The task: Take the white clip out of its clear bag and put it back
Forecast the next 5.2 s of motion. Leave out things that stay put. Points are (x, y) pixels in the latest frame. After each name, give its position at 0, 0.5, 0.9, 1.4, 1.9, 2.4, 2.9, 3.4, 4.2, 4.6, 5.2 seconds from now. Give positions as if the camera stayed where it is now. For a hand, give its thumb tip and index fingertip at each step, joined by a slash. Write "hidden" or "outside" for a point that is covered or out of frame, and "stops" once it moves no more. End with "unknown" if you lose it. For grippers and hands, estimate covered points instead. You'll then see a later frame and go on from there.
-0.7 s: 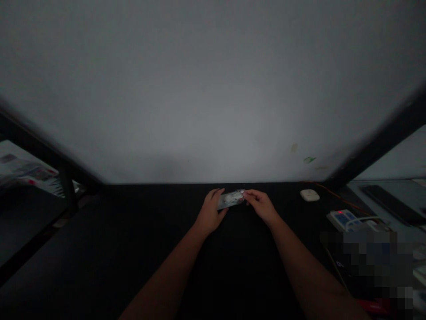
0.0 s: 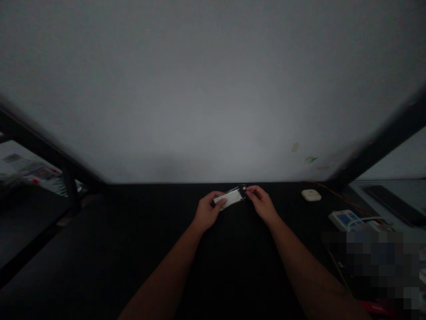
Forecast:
left hand: (225, 198)/(225, 196) (227, 198)/(223, 198) (228, 200)/(225, 200) (223, 198)/(226, 195) (222, 206)/(226, 199) (218, 218)/(216, 198) (205, 259)/(204, 232) (202, 257)/(197, 231) (208, 252)/(200, 223) (219, 231)/(206, 203) (229, 204)/(220, 183)
right hand: (246, 190)/(243, 188) (241, 196)/(238, 194) (239, 199)/(236, 200) (239, 197)/(235, 193) (245, 200)/(235, 194) (250, 210)/(247, 194) (254, 250)/(257, 226) (257, 254)/(260, 229) (256, 253)/(259, 227) (249, 241)/(257, 213) (232, 205)/(235, 187)

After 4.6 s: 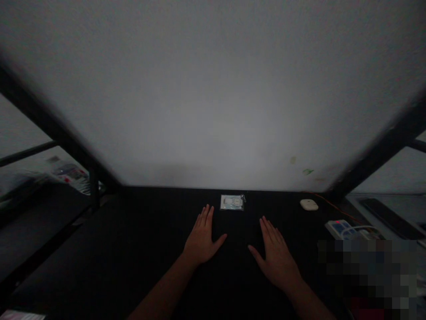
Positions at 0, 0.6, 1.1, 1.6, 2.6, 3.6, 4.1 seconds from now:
left hand: (224, 233)/(213, 206) (233, 210)/(225, 190) (229, 204)/(230, 197) (230, 197)/(231, 197) (231, 199)/(230, 198) (229, 198)/(226, 191) (228, 198)/(225, 196)
right hand: (251, 244)/(259, 218) (236, 210)/(239, 194) (241, 203)/(239, 194) (239, 201)/(244, 191) (248, 199)/(246, 200) (243, 201)/(242, 194) (240, 203)/(241, 198)

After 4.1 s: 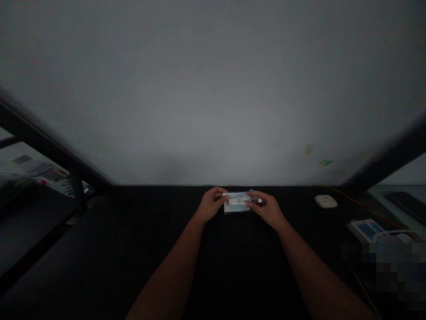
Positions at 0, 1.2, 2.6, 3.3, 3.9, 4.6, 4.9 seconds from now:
white clip: (239, 201) (263, 184) (240, 198) (240, 197) (238, 201) (241, 195) (241, 198)
clear plastic bag with white label: (238, 203) (233, 196) (239, 208) stops
left hand: (230, 196)/(227, 193) (223, 190)/(220, 186) (233, 202)/(233, 194) (234, 198)/(234, 197) (232, 193)/(228, 208) (236, 200)/(232, 196) (236, 202)/(232, 196)
right hand: (245, 202)/(246, 195) (270, 185)/(271, 187) (247, 197)/(247, 196) (247, 198)/(244, 193) (245, 196)/(251, 210) (247, 200)/(246, 193) (248, 199)/(246, 194)

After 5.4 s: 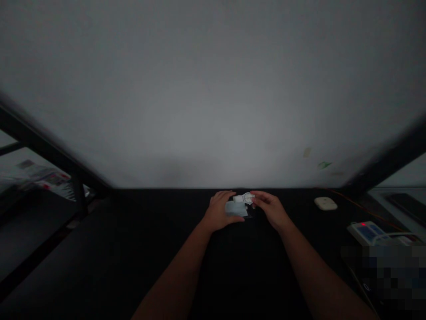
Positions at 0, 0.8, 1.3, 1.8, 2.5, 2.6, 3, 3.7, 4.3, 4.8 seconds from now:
white clip: (244, 198) (259, 186) (241, 202) (241, 204) hidden hidden hidden hidden hidden (239, 202)
clear plastic bag with white label: (238, 209) (230, 195) (238, 202) (242, 206) (238, 203) (238, 204) (239, 204) (239, 205) (236, 199) (239, 204)
left hand: (243, 219)/(237, 194) (232, 201)/(226, 190) (239, 212)/(235, 190) (233, 217)/(239, 200) (239, 201)/(234, 207) (239, 202)/(235, 208) (241, 204)/(237, 208) (241, 204)/(237, 206) (236, 201)/(233, 198) (235, 209)/(237, 200)
right hand: (250, 198)/(249, 192) (267, 187)/(270, 185) (251, 199)/(248, 196) (248, 201)/(247, 200) (254, 193)/(253, 199) (250, 198)/(251, 197) (249, 196)/(244, 199) (248, 200)/(244, 198) (248, 198)/(244, 195) (247, 201)/(247, 203)

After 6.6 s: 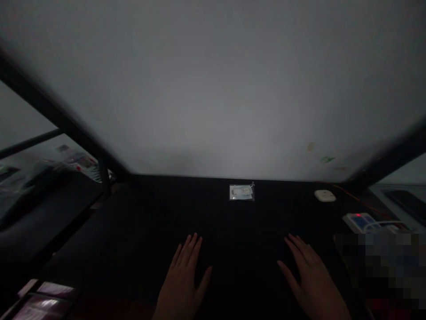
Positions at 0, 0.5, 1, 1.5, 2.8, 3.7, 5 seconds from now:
left hand: (207, 266)/(203, 237) (206, 265)/(203, 237) (210, 263)/(205, 233) (230, 222)/(224, 201) (236, 186)/(235, 184) (234, 185)/(234, 186) (231, 187)/(228, 186)
right hand: (280, 262)/(284, 238) (286, 275)/(287, 247) (279, 267)/(283, 239) (258, 227)/(259, 206) (244, 189)/(246, 180) (253, 189)/(247, 188) (244, 195)/(243, 194)

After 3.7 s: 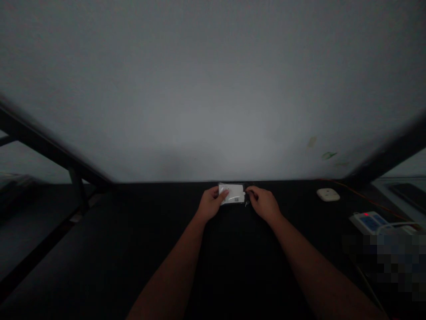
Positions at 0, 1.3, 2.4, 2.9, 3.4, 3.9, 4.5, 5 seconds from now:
white clip: hidden (237, 198) (252, 187) (242, 190) (240, 190) (238, 194) stops
clear plastic bag with white label: (232, 194) (236, 197) (240, 201) (238, 207) stops
left hand: (229, 190)/(230, 190) (226, 192)/(223, 191) (223, 195)/(224, 194) (233, 195)/(231, 191) (231, 194)/(230, 188) (230, 189)/(227, 202) (230, 189)/(225, 203) (231, 190)/(229, 201)
right hand: (250, 192)/(244, 192) (241, 200)/(240, 198) (260, 184)/(261, 181) (250, 190)/(247, 184) (247, 196)/(242, 185) (245, 191)/(250, 201) (244, 192)/(251, 202) (246, 192)/(246, 193)

